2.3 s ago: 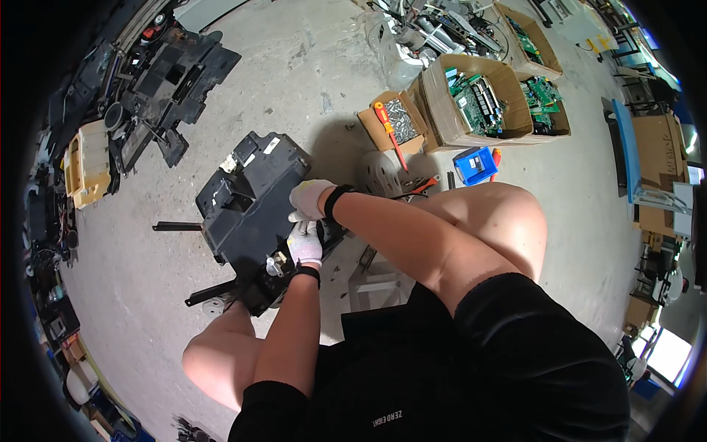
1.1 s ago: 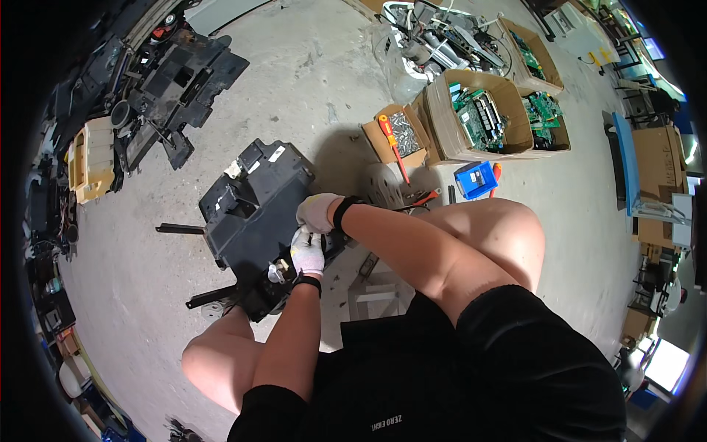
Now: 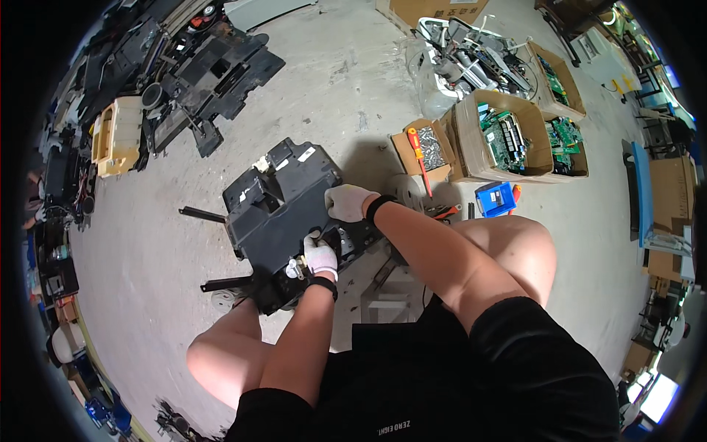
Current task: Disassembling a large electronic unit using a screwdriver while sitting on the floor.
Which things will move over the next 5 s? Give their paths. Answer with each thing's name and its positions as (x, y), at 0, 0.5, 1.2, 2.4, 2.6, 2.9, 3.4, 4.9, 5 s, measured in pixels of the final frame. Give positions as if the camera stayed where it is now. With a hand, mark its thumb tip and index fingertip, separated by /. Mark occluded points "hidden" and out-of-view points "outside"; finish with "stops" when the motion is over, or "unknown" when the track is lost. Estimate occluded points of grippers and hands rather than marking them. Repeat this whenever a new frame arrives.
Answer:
left hand: (320, 239)/(318, 231) (338, 251)/(337, 244) (329, 261)/(331, 255) (327, 257)/(331, 257) (336, 252)/(336, 250) (352, 239)/(346, 228) (346, 234)/(342, 234) (352, 224)/(351, 225) (354, 222)/(352, 222)
right hand: (330, 211)/(332, 207) (345, 228)/(338, 222) (343, 227)/(337, 218) (337, 231)/(337, 226) (338, 228)/(337, 224) (338, 233)/(342, 228) (410, 159)/(416, 161) unknown

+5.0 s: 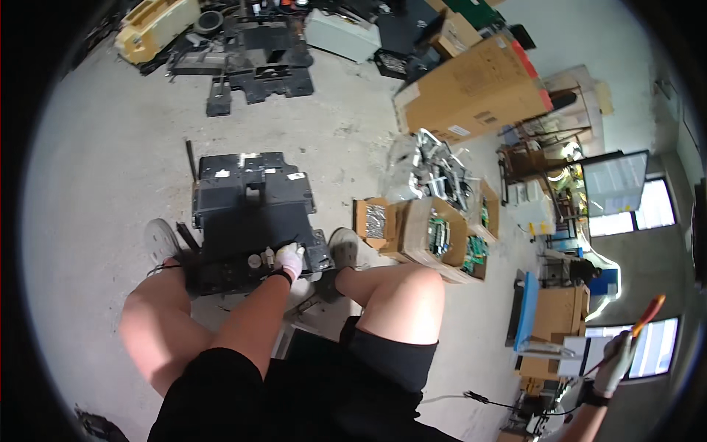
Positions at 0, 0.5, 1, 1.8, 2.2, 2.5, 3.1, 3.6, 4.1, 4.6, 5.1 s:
red and yellow screwdriver: (637, 328) (414, 224) (322, 263) (319, 262) (312, 248) (310, 250) (304, 244) (341, 257) (302, 244) (319, 249) (334, 253)
left hand: (302, 249)/(296, 249) (299, 253)/(294, 254) (298, 249)/(293, 250) (305, 251)/(304, 253) (296, 262)/(295, 260) (299, 255)/(294, 258) (292, 254)/(293, 255) (288, 260)/(287, 254) (289, 259)/(285, 260) (284, 259)/(284, 259) (292, 259)/(291, 254)
right hand: (631, 329)/(631, 321) (453, 207)/(394, 237) (310, 249)/(307, 263) (305, 262)/(307, 242) (304, 253)/(306, 246) (306, 252)/(305, 243) (295, 252)/(300, 246) (289, 246)/(294, 245) (290, 253)/(295, 248) (288, 247)/(290, 248) (296, 238)/(294, 240)

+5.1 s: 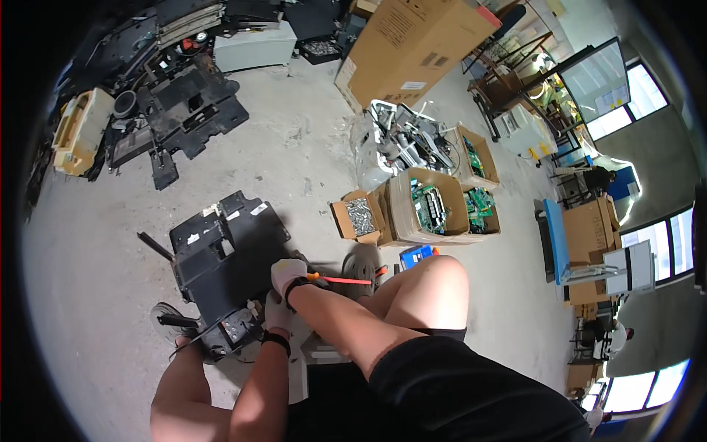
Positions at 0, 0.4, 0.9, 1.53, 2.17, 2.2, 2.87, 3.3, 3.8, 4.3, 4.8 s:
red and yellow screwdriver: (318, 276) hidden hidden hidden hidden hidden (311, 297) (295, 292) (301, 282) (302, 280) (304, 262)
left hand: (286, 292)/(285, 287) (287, 305)/(285, 299) (294, 311)/(290, 308) (292, 313)/(290, 309) (293, 311)/(290, 313) (293, 311)/(290, 313) (290, 279)/(285, 276) (271, 274)/(272, 281) (271, 270)/(279, 274) (273, 272)/(283, 276) (311, 277)/(309, 264)
right hand: (279, 273)/(280, 274) (273, 277)/(276, 278) (273, 279)/(280, 277) (276, 277)/(280, 278) (284, 280)/(285, 276) (284, 280)/(285, 276) (266, 262)/(276, 267) (293, 252)/(300, 253) (311, 294)/(308, 300) (312, 277)/(306, 276) (292, 246)/(292, 262)

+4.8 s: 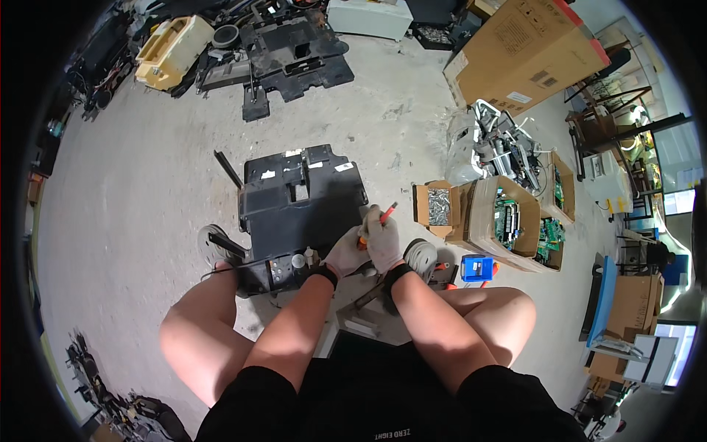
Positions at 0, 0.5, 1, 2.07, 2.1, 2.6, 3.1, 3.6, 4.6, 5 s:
red and yellow screwdriver: (373, 230) (320, 233) (328, 227) (307, 250) (307, 249) (310, 251) (309, 240) (313, 235) (314, 243) (313, 244)
left hand: (375, 247)/(376, 234) (335, 225)/(343, 237) (346, 233)/(339, 233) (290, 252)/(266, 251) (290, 253)/(266, 251) (294, 252)/(268, 249) (314, 255)/(301, 234) (313, 240)/(296, 230) (314, 242)/(291, 248) (314, 243)/(291, 249)
right hand: (368, 210)/(363, 226) (358, 234)/(350, 245) (348, 234)/(343, 245) (325, 241)/(330, 251) (325, 242)/(329, 251) (326, 243)/(334, 251) (334, 251)/(339, 247) stops

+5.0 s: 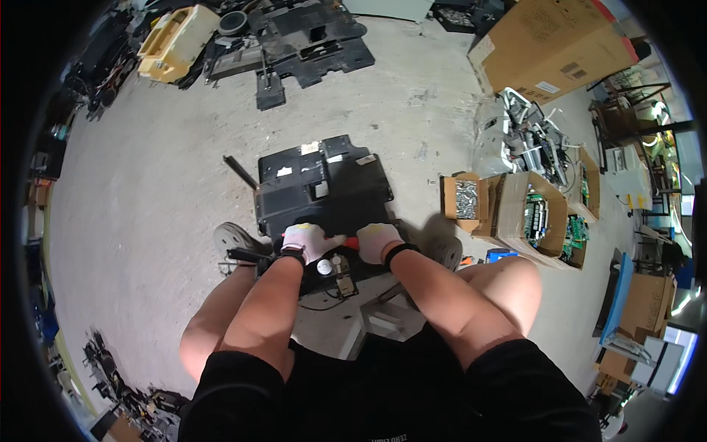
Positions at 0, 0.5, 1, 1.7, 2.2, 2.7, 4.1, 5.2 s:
red and yellow screwdriver: (342, 241) (336, 241) (336, 246) (341, 237) (362, 255) (383, 268) (414, 246) (413, 228)
left hand: (344, 241)/(320, 245) (341, 247)/(319, 247) (332, 249)/(319, 252) (330, 241)/(324, 234) (355, 273)/(350, 270) (392, 282)/(395, 287) (379, 245)/(377, 241) (376, 252)/(372, 251)
right hand: (367, 246)/(366, 245) (366, 246)/(366, 243) (364, 246)/(363, 241) (372, 245)/(368, 233) (387, 243)/(378, 234) (374, 227)/(376, 231) (381, 247)/(381, 241) (378, 251)/(378, 246)

